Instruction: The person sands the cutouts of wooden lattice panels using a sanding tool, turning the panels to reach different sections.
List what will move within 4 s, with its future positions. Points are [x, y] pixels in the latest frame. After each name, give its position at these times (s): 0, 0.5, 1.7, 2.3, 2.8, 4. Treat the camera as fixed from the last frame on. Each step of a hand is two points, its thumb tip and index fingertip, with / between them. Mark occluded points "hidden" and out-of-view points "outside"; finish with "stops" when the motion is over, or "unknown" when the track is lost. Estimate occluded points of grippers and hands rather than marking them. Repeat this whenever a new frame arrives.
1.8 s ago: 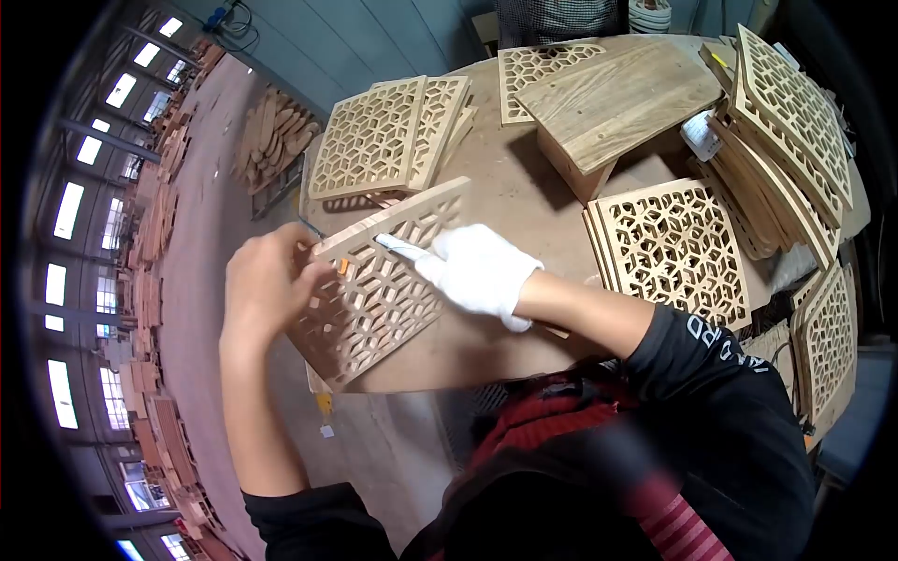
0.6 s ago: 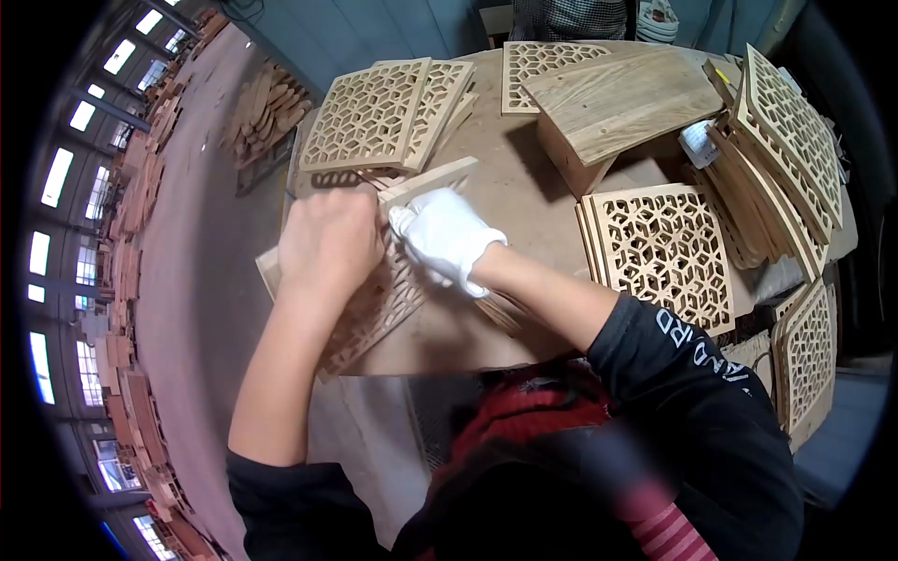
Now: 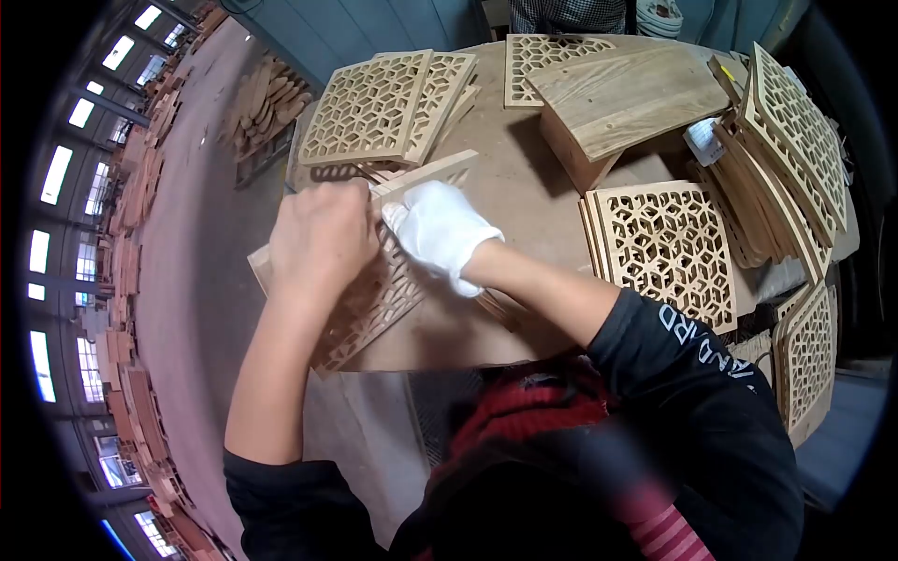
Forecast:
wooden lattice panel: [376, 269] [387, 266] [363, 255] [362, 255] [372, 268] [357, 263]
wooden sanding stick with sandpaper tip: [394, 217] [406, 210] [406, 219] [398, 235] [431, 301] [409, 342]
left hand: [367, 219]/[350, 207] [383, 210]/[369, 203] [332, 212]/[315, 209] [340, 219]/[323, 210] [339, 292]/[349, 273] [359, 331]/[366, 317]
right hand: [383, 208]/[409, 234] [405, 197]/[417, 219] [411, 218]/[426, 254] [413, 252]/[416, 268] [464, 303]/[461, 303] [439, 345]/[445, 331]

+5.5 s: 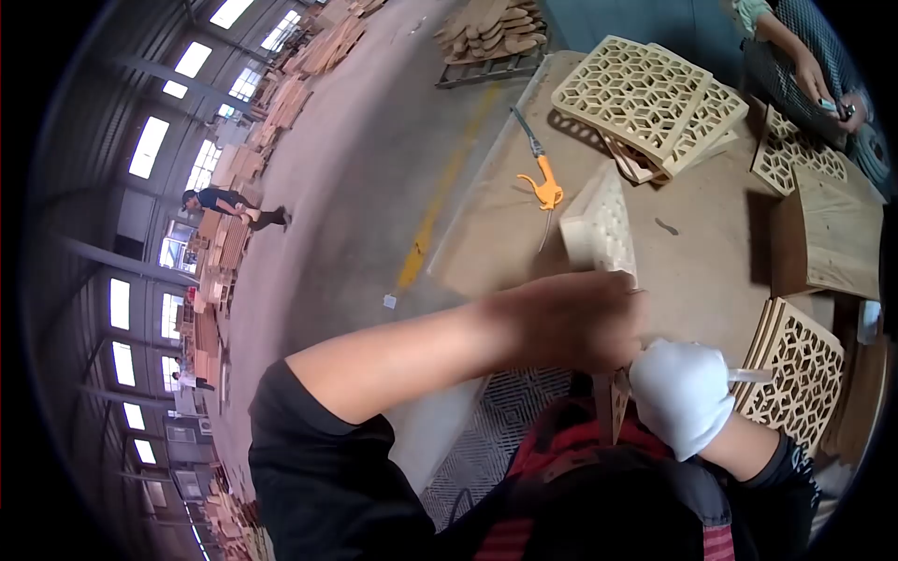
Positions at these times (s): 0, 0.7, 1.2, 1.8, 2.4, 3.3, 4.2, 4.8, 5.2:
wooden lattice panel: [608, 259] [639, 285] [623, 291] [656, 312] [666, 312] [667, 317] [677, 327] [684, 324] [687, 326]
wooden sanding stick with sandpaper tip: [737, 374] [761, 393] [776, 386] [767, 400] [763, 397] [703, 390] [671, 419] stops
left hand: [607, 343]/[596, 340] [634, 412]/[627, 390] [617, 391]/[613, 387] [648, 378]/[645, 380] [652, 376]/[650, 381] [644, 363]/[642, 368] [653, 376]/[647, 383] [661, 376]/[655, 384] [665, 379]/[659, 387]
right hand: [637, 377]/[646, 376] [674, 411]/[681, 407] [666, 407]/[680, 401] [662, 412]/[675, 397] [681, 421]/[682, 409] [726, 396]/[724, 411] [689, 429]/[694, 424] [701, 427]/[702, 426] [701, 428]/[699, 420]

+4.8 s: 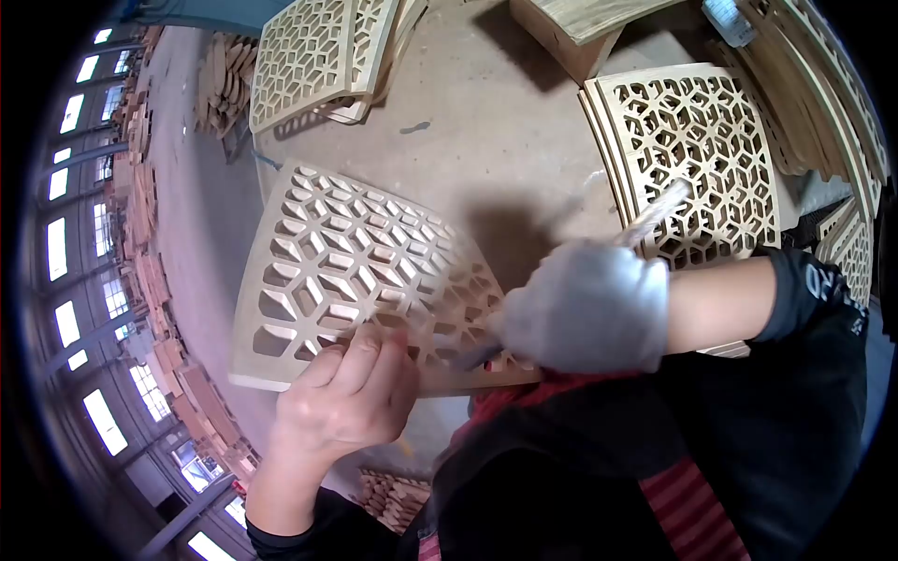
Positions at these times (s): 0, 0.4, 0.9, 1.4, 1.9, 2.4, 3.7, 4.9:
wooden sanding stick with sandpaper tip: [485, 352] [489, 350] [587, 269] [514, 314] [490, 327] [477, 336] [485, 340] [518, 309]
left hand: [385, 352]/[383, 366] [392, 352]/[390, 366] [398, 353]/[396, 364] [382, 344]/[383, 359] [375, 343]/[375, 358] [379, 341]/[383, 327] [390, 360]/[393, 340] [384, 350]/[392, 324]
right hand: [535, 334]/[542, 326] [536, 334]/[534, 322] [497, 354]/[494, 345] [567, 314]/[563, 300] [548, 330]/[550, 310] [516, 327]/[507, 316] [514, 342]/[512, 327] [560, 316]/[553, 307]

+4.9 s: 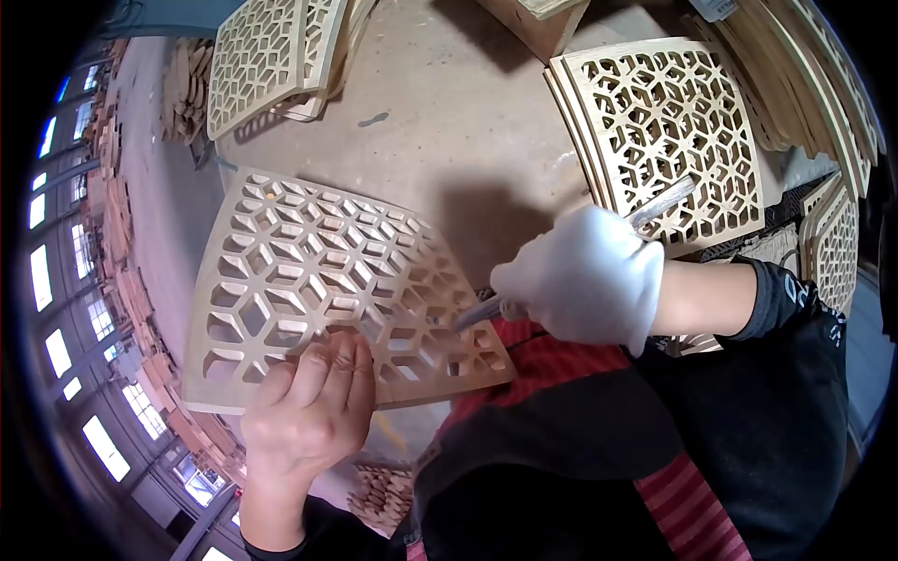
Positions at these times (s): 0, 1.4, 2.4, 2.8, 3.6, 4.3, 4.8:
wooden lattice panel: [334, 290] [300, 287] [343, 286] [353, 330] [302, 359] [299, 362] [310, 359]
wooden sanding stick with sandpaper tip: [485, 310] [484, 174] [533, 224] [538, 242] [459, 353] [458, 335] [463, 315]
left hand: [344, 368]/[349, 340] [243, 326]/[236, 309] [254, 330]/[286, 324] [259, 336]/[285, 334] [222, 335]/[238, 331] [230, 349]/[242, 354] [239, 350]/[256, 347]
right hand: [531, 315]/[523, 306] [513, 180]/[502, 196] [561, 238]/[530, 252] [565, 264]/[525, 276] [475, 367]/[442, 365] [469, 349]/[443, 346] [479, 333]/[455, 325]

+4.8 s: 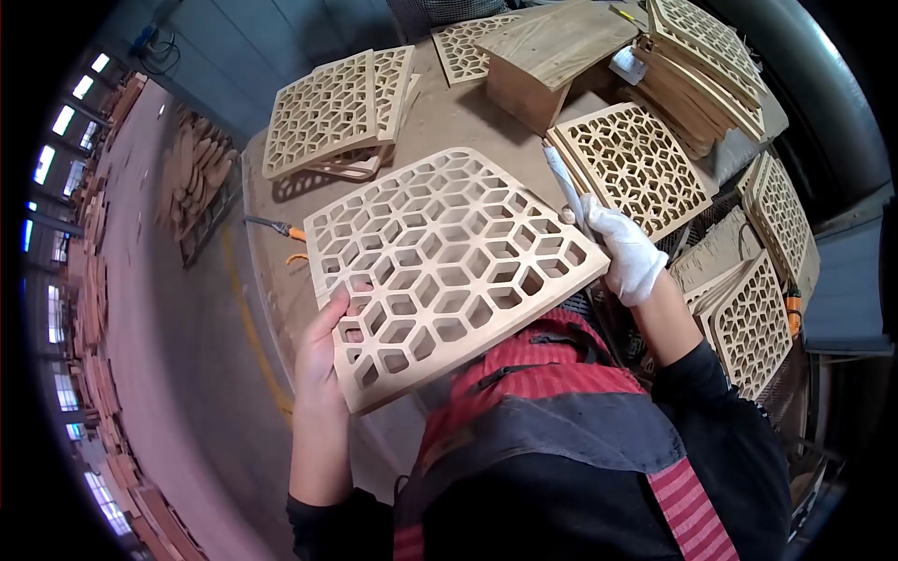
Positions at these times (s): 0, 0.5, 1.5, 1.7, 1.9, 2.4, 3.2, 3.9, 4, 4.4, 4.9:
wooden lattice panel: [443, 272] [452, 272] [474, 229] [445, 203] [438, 187] [460, 162] [492, 126] [494, 119] [489, 113] [493, 116] [467, 148]
wooden sanding stick with sandpaper tip: [572, 196] [583, 198] [544, 121] [520, 87] [523, 66] [514, 193] [502, 146] [502, 136] [596, 159] [508, 139] [549, 166]
left hand: [340, 288]/[362, 286] [353, 295]/[380, 283] [401, 325]/[380, 294] [396, 284]/[381, 266] [397, 251]/[370, 238] [432, 203]/[406, 197] [477, 136]/[457, 132] [480, 130]/[458, 122] [480, 130]/[458, 121] [477, 137]/[447, 127] [429, 188]/[398, 174]
right hand: [585, 204]/[566, 214] [593, 201]/[576, 209] [555, 122]/[545, 139] [529, 81]/[517, 101] [530, 67]/[514, 79] [529, 185]/[536, 195] [516, 159]/[517, 152] [523, 152]/[522, 153] [515, 148]/[515, 146] [528, 160]/[520, 151] [566, 162]/[569, 167]

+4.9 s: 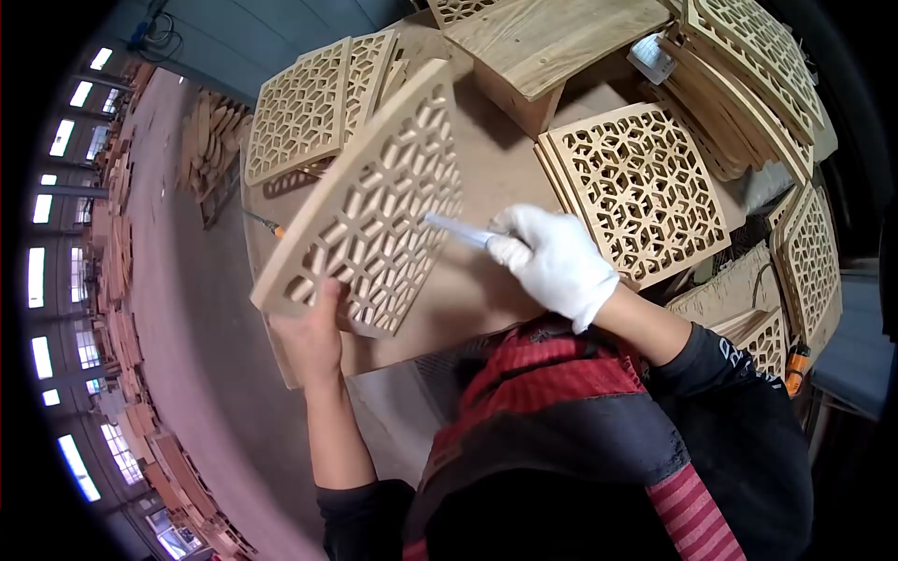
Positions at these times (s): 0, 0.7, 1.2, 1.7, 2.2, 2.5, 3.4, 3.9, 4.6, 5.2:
wooden lattice panel: [382, 213] [396, 280] [404, 274] [416, 262] [402, 277] [411, 289] [352, 261] [354, 258] [357, 256] [365, 253]
wooden sanding stick with sandpaper tip: [477, 237] [559, 168] [556, 152] [487, 209] [430, 258] [417, 250] [407, 270] [402, 286] [400, 278] [407, 277]
left hand: [328, 275]/[305, 253] [389, 383]/[390, 373] [391, 376]/[397, 368] [434, 385]/[418, 359] [424, 406]/[413, 379] [423, 408]/[416, 389] [312, 261]/[305, 247] [312, 270]/[303, 251] [323, 274]/[309, 256] [337, 263]/[323, 248]
right hand: [498, 235]/[508, 236] [572, 168]/[565, 183] [571, 179]/[567, 197] [479, 298]/[469, 283] [490, 303]/[479, 277] [489, 301]/[483, 286] [405, 271]/[439, 273] [398, 288]/[427, 305] [395, 269]/[416, 297] [409, 274]/[427, 299]

